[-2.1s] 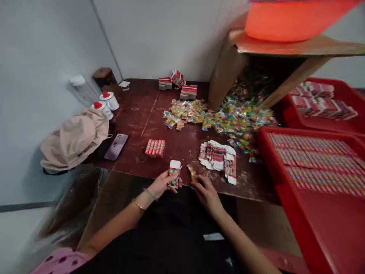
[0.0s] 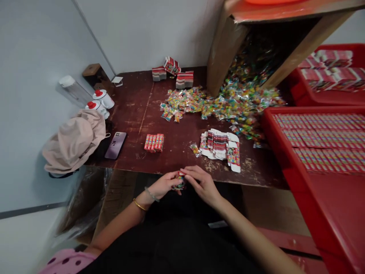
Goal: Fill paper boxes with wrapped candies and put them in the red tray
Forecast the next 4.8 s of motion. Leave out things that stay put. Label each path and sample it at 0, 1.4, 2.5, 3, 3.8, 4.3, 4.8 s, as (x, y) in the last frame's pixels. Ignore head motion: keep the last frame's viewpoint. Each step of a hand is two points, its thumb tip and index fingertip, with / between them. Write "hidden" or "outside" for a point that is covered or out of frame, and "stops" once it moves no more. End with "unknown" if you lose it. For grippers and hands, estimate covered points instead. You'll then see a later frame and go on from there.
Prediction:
small colorful paper box: (179, 182) (164, 143) stops
small colorful paper box: (234, 158) (248, 168) (195, 184) (194, 203) (193, 216) (194, 217) (190, 217)
left hand: (184, 181)/(188, 177) (202, 182)/(205, 178) (201, 190)/(196, 195) (193, 197)/(191, 190) (191, 204)/(200, 211) (191, 210)/(199, 216) (189, 206)/(195, 209)
right hand: (188, 175)/(181, 170) (247, 169)/(244, 168) (201, 182)/(201, 173) (198, 199)/(200, 193) (200, 199)/(195, 207) (194, 202)/(191, 206) (195, 213)/(188, 203)

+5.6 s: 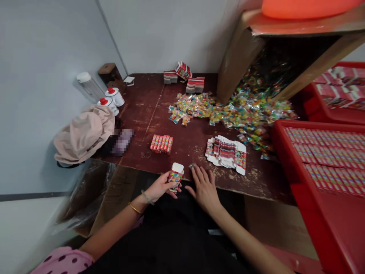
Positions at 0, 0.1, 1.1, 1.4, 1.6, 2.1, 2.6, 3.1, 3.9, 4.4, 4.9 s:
small colorful paper box: (176, 176) (176, 177) (191, 185) (188, 187) (187, 188) (183, 192) (181, 190) (172, 145) stops
small colorful paper box: hidden hidden hidden hidden hidden hidden hidden (240, 160) (249, 162) (203, 183) (199, 193)
left hand: (179, 183)/(180, 176) (180, 183)/(179, 176) (192, 177)/(196, 183) (190, 182)/(195, 185) (191, 185)/(198, 186) (187, 192)/(192, 189) (185, 180)/(191, 184) (178, 176)/(177, 164) (217, 197)/(219, 191) (207, 193)/(208, 186) (208, 202)/(203, 202)
right hand: (188, 182)/(191, 167) (193, 190)/(191, 178) (199, 183)/(197, 181) (194, 185)/(187, 181) (194, 182)/(189, 179) (192, 186)/(186, 181) (190, 187)/(187, 177) (173, 138)/(175, 135) (241, 171)/(244, 162) (204, 192)/(201, 182) (203, 194)/(200, 193)

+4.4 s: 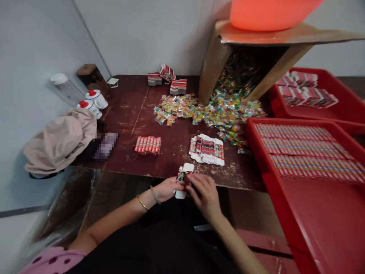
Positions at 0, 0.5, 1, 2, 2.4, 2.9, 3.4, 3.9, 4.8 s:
small colorful paper box: (183, 180) (179, 190) (176, 200) (176, 214) (175, 209) (180, 180) (163, 172) (153, 176) (172, 184)
wrapped candy packet: hidden hidden hidden hidden hidden hidden (183, 123) (172, 162) hidden
left hand: (188, 189)/(190, 183) (189, 198)/(186, 198) (179, 193)/(176, 187) (175, 203)/(184, 212) (179, 207)/(183, 203) (184, 188)/(184, 186) (168, 173)/(170, 172) (152, 168)/(161, 174) (175, 176)/(179, 180)
right hand: (186, 189)/(183, 179) (184, 190)/(183, 190) (184, 194)/(187, 190) (176, 203)/(174, 204) (177, 216)/(173, 198) (195, 147)/(194, 148) (178, 125)/(179, 122) (170, 180)/(169, 165) (175, 180)/(176, 175)

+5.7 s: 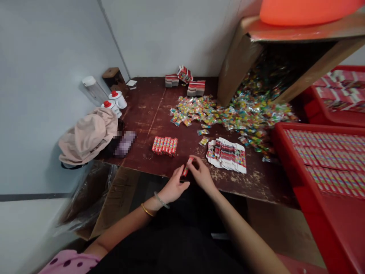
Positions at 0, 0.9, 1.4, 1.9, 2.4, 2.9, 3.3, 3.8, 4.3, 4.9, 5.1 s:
small colorful paper box: (186, 170) (179, 146) stops
small colorful paper box: hidden (237, 157) (230, 168) (227, 165) (230, 162) (210, 176) (204, 192) (199, 195) (201, 198) (202, 216) (197, 221)
left hand: (190, 182)/(186, 164) (205, 181)/(207, 177) (216, 185)/(216, 184) (214, 194)/(214, 193) (215, 197)/(216, 195) (216, 187)/(217, 177) (208, 198)/(212, 195) (207, 203)/(206, 200) (211, 193)/(202, 196) (202, 210)/(199, 204) (197, 210)/(194, 214)
right hand: (189, 162)/(189, 155) (245, 167)/(239, 164) (231, 175)/(230, 168) (226, 166)/(230, 157) (225, 166)/(238, 157) (213, 186)/(216, 167) (211, 190)/(211, 183) (205, 194)/(203, 192) (211, 192)/(207, 191) (209, 212)/(208, 207) (205, 216)/(202, 217)

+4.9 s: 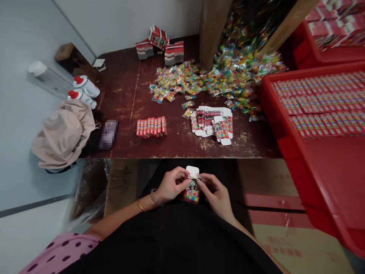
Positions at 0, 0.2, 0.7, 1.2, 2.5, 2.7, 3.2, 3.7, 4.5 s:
small colorful paper box: (192, 186) (189, 191) (189, 193) (189, 193) (171, 154) (180, 157) (176, 160) (178, 162) (176, 134)
wrapped candy packet: (187, 113) (187, 113) (187, 113) (187, 113) (192, 152) (197, 149) hidden hidden hidden
left hand: (191, 181)/(189, 177) (187, 183)/(185, 186) (188, 183)/(197, 192) (187, 190)/(194, 186) (165, 145)/(178, 156) (176, 148)/(186, 160) (171, 148)/(184, 159) (180, 154)/(185, 157) (180, 155)/(175, 141)
right hand: (198, 181)/(198, 177) (195, 186)/(193, 187) (187, 180)/(187, 186) (191, 185)/(185, 184) (193, 163)/(187, 158) (198, 148)/(199, 142) (187, 152)/(183, 149) (182, 156)/(177, 156) (176, 127)/(175, 125)

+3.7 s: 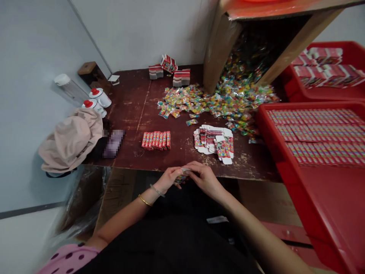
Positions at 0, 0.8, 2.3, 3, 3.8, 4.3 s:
small colorful paper box: (182, 177) (181, 149) (173, 137) stops
small colorful paper box: (224, 150) (224, 150) (192, 185) (195, 186) (190, 207) (191, 206)
left hand: (184, 169)/(188, 173) (183, 170)/(179, 156) (204, 187)/(201, 181) (197, 180)/(192, 169) (192, 201)/(196, 193) (188, 192)/(197, 202)
right hand: (186, 171)/(181, 171) (181, 142)/(180, 140) (194, 180)/(192, 179) (203, 181)/(208, 174) (195, 197)/(195, 197) (191, 193)/(188, 200)

